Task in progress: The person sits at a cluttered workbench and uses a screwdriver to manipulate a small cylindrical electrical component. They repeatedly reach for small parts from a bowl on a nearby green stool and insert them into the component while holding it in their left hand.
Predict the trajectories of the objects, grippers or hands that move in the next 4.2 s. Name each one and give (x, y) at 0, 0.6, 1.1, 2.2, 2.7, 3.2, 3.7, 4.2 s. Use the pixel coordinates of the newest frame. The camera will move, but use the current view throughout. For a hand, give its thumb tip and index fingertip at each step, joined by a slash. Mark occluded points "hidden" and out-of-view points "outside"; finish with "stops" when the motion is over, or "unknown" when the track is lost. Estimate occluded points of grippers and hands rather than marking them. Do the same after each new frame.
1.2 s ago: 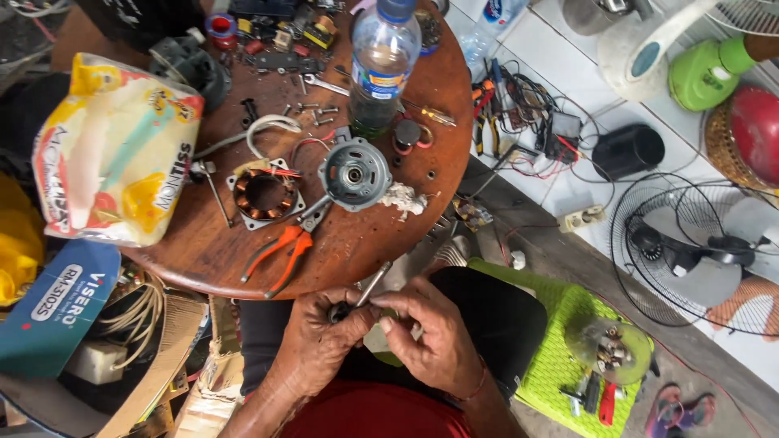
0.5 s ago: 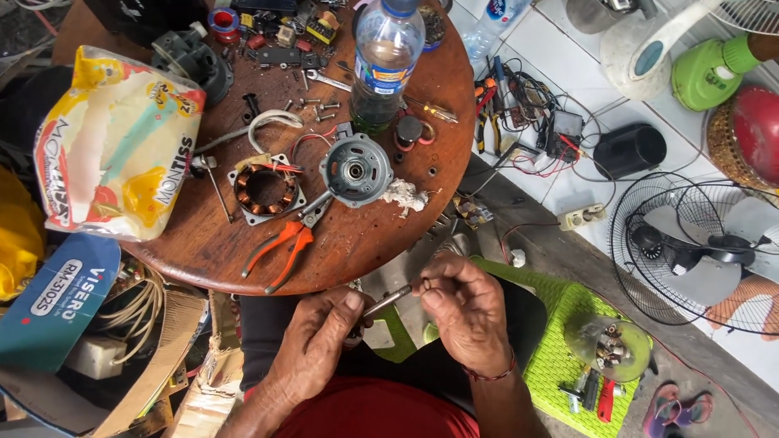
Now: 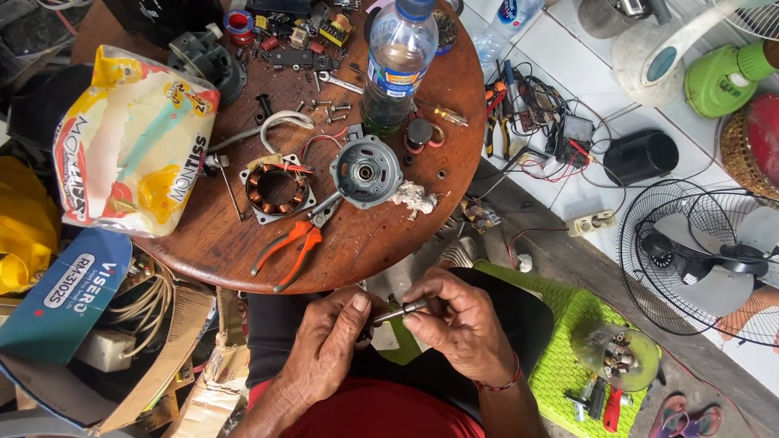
motor rotor with steel shaft: (372, 321) (362, 306) (363, 311) (363, 300) (383, 298) (399, 309) stops
small round metal bushing: (438, 286) (444, 282) (443, 284) (435, 293) (411, 301) (410, 311) stops
left hand: (363, 298)/(381, 325) (369, 311)/(374, 281) (368, 339)/(358, 299) (348, 325)/(355, 282) (384, 321)/(384, 271) (406, 327)/(403, 282) (403, 333)/(397, 283) (400, 334)/(391, 283)
right hand: (406, 318)/(405, 307) (435, 286)/(426, 269) (446, 294)/(436, 268) (439, 301)/(436, 283) (426, 323)/(435, 285) (406, 325)/(412, 299) stops

